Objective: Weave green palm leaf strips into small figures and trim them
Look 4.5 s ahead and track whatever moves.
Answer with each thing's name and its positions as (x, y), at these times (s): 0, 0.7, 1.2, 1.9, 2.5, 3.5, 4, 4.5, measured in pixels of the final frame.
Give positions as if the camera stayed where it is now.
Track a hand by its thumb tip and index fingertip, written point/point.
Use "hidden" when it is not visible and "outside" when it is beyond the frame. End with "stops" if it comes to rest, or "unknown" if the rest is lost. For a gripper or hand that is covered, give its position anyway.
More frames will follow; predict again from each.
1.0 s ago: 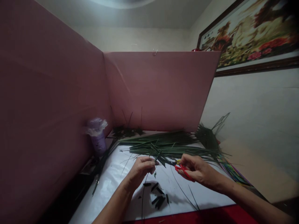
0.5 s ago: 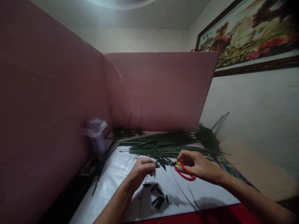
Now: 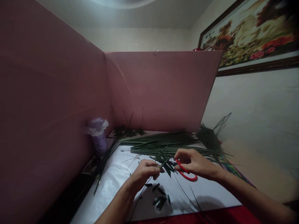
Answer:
woven green palm leaf figure: (165, 163) (165, 164) (165, 164) (164, 161) (165, 162) (161, 168) (159, 174) (154, 177)
small red-handled scissors: hidden hidden hidden hidden (177, 152) (167, 148) (159, 155) (154, 155)
left hand: (160, 170)/(165, 172) (160, 170)/(164, 172) (160, 171)/(164, 172) (159, 167)/(162, 168) (159, 166)/(163, 169) (169, 156)/(167, 155) (162, 165)/(165, 166) (156, 171)/(158, 172)
right hand: (175, 168)/(178, 164) (173, 169)/(178, 166) (173, 168)/(179, 166) (183, 171)/(189, 172) (171, 155)/(172, 148) (165, 154)/(165, 151) (154, 160)/(158, 157) (151, 158)/(153, 156)

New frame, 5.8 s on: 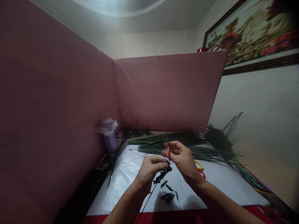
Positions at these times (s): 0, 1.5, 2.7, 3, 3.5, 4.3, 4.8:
woven green palm leaf figure: (163, 172) (156, 161) stops
small red-handled scissors: (168, 149) (167, 165) (166, 167) (166, 168) (166, 168) (167, 168) (172, 166)
left hand: (169, 165)/(170, 166) (160, 153)/(162, 157) stops
right hand: (162, 150)/(166, 147) (166, 169)/(165, 164) (166, 170)/(165, 165) (166, 171)/(165, 165) (167, 170)/(165, 166) (168, 171)/(166, 169) (176, 168)/(169, 160)

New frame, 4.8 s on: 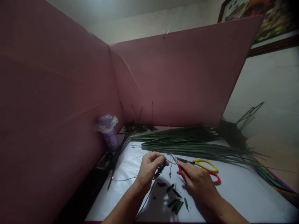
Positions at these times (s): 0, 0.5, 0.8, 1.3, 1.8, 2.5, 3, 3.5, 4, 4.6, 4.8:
woven green palm leaf figure: (161, 167) (162, 164) (168, 158) (186, 163) (191, 165) (178, 165) (174, 168) (173, 171) (175, 170) (177, 167) (176, 166)
small red-handled scissors: (179, 168) (183, 169) (183, 171) hidden hidden (188, 171) (188, 171) (188, 171) (188, 171) hidden hidden
left hand: (164, 157)/(166, 162) (166, 152)/(167, 156) (170, 144)/(169, 149) (181, 143)/(180, 148) (189, 149)/(188, 155) (175, 165)/(174, 159) (169, 162)/(166, 154) (168, 162)/(170, 164) (170, 161)/(171, 162) (174, 172)/(172, 165) (174, 173)/(172, 165)
right hand: (184, 171)/(176, 161) (192, 171)/(188, 175) (186, 171)/(179, 170) (185, 172)/(179, 165) (183, 167)/(182, 164) (178, 175)/(175, 170) (174, 181)/(172, 177) (177, 184)/(174, 180) (181, 181)/(179, 178) (180, 177)/(180, 175) (180, 177)/(182, 176)

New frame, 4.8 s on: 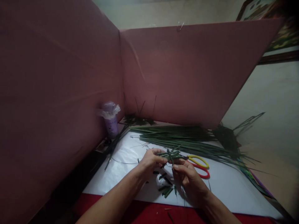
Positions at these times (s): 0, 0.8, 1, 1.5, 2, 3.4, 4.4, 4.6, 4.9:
right hand: (173, 165)/(176, 165) (174, 166)/(173, 161) (174, 166)/(174, 161) (173, 165)/(173, 163) (172, 162)/(170, 161) (171, 162)/(170, 153) (171, 163)/(169, 159) stops

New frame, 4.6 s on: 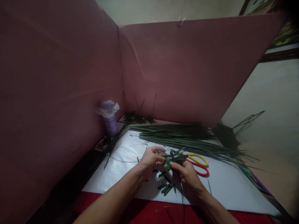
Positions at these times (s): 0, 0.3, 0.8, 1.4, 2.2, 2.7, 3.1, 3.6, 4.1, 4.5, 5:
woven green palm leaf figure: (173, 158) (173, 158) (173, 158) (173, 158) (175, 159) (174, 162) (166, 154) (161, 148) (164, 148) (166, 151) (153, 141)
left hand: (165, 160)/(164, 151) (167, 161)/(164, 152) (167, 161)/(164, 153) (167, 161)/(165, 153) (168, 162)/(167, 155) (167, 161)/(165, 154) (161, 158)/(161, 148) (158, 150)/(154, 142) (160, 150)/(158, 148) (170, 161)/(169, 161) (158, 146)/(157, 147)
right hand: (171, 162)/(169, 157) (170, 162)/(167, 156) (169, 162)/(167, 157) (170, 162)/(168, 157) (172, 162)/(171, 160) (170, 166)/(171, 164) (168, 167)/(169, 168) (170, 168)/(171, 168) (172, 166)/(173, 165) (169, 168)/(170, 169) (170, 175)/(167, 165)

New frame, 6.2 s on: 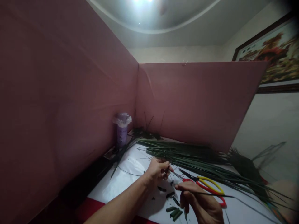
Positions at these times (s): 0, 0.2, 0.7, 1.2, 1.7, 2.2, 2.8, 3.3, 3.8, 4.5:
large scissors with red and yellow handles: (205, 186) (205, 186) (205, 186) (205, 186) (205, 186) (205, 186) (205, 186) (203, 183) (210, 186) (184, 190)
left hand: (171, 162)/(170, 163) (172, 166)/(171, 167) (173, 166)/(172, 168) (171, 159)/(171, 164) (168, 154)/(170, 158) (170, 154)/(171, 158) (172, 155)/(168, 162) (170, 157)/(169, 161) (170, 158)/(169, 162) (169, 163)/(171, 166)
right hand: (185, 192)/(179, 187) (196, 182)/(190, 178) (192, 171)/(187, 181) (178, 180)/(179, 196) (178, 183)/(177, 199) (175, 184)/(176, 202) (180, 178)/(178, 190) (206, 183)/(201, 184) (204, 185)/(198, 171) (179, 189)/(178, 176)

